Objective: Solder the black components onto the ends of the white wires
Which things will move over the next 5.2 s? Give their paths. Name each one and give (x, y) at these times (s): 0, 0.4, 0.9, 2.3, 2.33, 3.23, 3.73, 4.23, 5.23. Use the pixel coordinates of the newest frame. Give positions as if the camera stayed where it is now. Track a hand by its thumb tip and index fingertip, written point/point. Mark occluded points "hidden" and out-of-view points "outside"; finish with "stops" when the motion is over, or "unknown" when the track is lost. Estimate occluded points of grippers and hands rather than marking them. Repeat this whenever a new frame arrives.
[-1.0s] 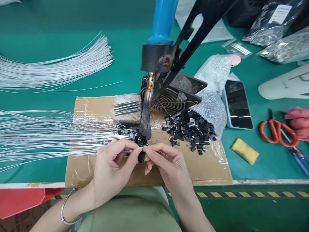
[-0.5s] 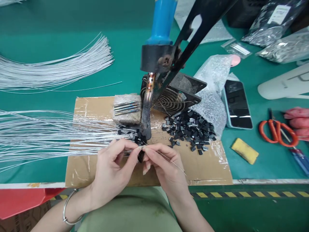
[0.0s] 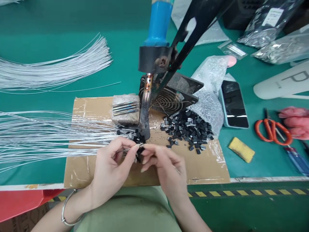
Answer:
thin silver solder wire: (173, 165) (194, 171) (192, 164) (172, 157) (172, 157) (171, 157) (171, 157) (172, 161) (175, 168)
small bunch of white wires: (125, 151) (124, 150) (124, 150) (123, 149) (123, 149) (124, 148) (124, 148) (125, 146) (124, 140)
small black component: hidden (168, 148) (164, 146) (142, 144) (142, 144) (142, 145) (142, 145) (141, 142) (140, 137)
left hand: (135, 147)/(138, 150) (135, 147)/(137, 148) (134, 147)/(136, 152) (137, 146)/(138, 151) (137, 146)/(138, 151) (138, 145)/(139, 151) (138, 144)/(140, 151) (139, 143)/(139, 148) (139, 138)/(138, 143)
right hand: (157, 149)/(149, 147) (170, 147)/(171, 148) (163, 145)/(166, 148) (143, 141)/(143, 144) (143, 141)/(143, 144) (143, 142)/(144, 145) (144, 142)/(144, 145) (165, 141)/(147, 133) (150, 152)/(153, 159)

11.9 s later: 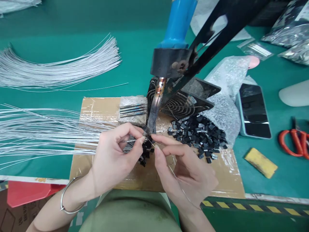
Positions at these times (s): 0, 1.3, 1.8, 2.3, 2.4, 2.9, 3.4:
thin silver solder wire: (175, 175) (173, 175) (173, 176) (175, 173) (176, 172) (176, 169) hidden
small bunch of white wires: (130, 141) (130, 141) (130, 141) (130, 141) (130, 140) (130, 138) (112, 146)
left hand: (143, 140)/(144, 144) (144, 139)/(145, 145) (144, 140)/(145, 146) (143, 140)/(141, 143) (143, 139)/(141, 142) (145, 136)/(142, 140) (123, 138)/(129, 141)
right hand: (156, 151)/(157, 156) (154, 151)/(155, 154) (154, 150)/(154, 154) (155, 149)/(155, 154) (156, 148)/(156, 154) (155, 146)/(156, 153) (244, 146)/(220, 142)

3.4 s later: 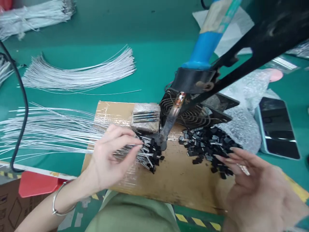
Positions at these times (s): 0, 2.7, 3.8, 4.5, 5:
thin silver solder wire: hidden hidden (172, 191) (181, 183) (188, 177)
small bunch of white wires: hidden (85, 115) (128, 159) (142, 157) (141, 156)
left hand: (136, 142)/(141, 145) (88, 116)/(88, 120) (132, 163)/(137, 157) (157, 157)/(152, 165) (156, 155)/(150, 162)

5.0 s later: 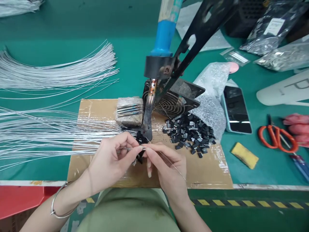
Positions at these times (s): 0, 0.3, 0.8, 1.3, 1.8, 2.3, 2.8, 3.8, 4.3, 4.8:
right hand: (147, 150)/(144, 148) (148, 150)/(144, 149) (148, 150)/(144, 150) (149, 151)/(145, 155) (149, 150)/(144, 151) (149, 149)/(144, 151) (147, 149)/(143, 149) (148, 152)/(147, 156) (149, 151)/(146, 155) (149, 151)/(145, 152)

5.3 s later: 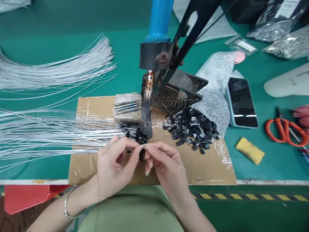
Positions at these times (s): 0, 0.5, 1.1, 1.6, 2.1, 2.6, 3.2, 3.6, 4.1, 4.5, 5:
thin silver solder wire: (170, 159) (169, 161) (202, 168) (201, 171) (197, 168) (182, 160) (177, 163) stops
small bunch of white wires: (128, 150) (128, 149) (123, 145) (123, 145) (124, 145) (126, 145) (126, 148) (126, 147) (129, 148) stops
small black component: hidden hidden (173, 136) (170, 137) (171, 136) (149, 144) stops
left hand: (137, 148)/(140, 154) (137, 146)/(139, 152) (134, 143)/(137, 144) (135, 143)/(136, 146) (136, 142)/(136, 146) (139, 143)/(139, 146) (140, 145)/(140, 150) (139, 145)/(138, 151) (142, 146)/(142, 151) stops
right hand: (148, 147)/(145, 150) (149, 147)/(145, 149) (177, 137)/(176, 135) (172, 138)/(172, 139) (171, 138)/(173, 141) (151, 144)/(150, 146) (146, 147)/(144, 151) (151, 145)/(149, 147) (150, 146)/(147, 143) stops

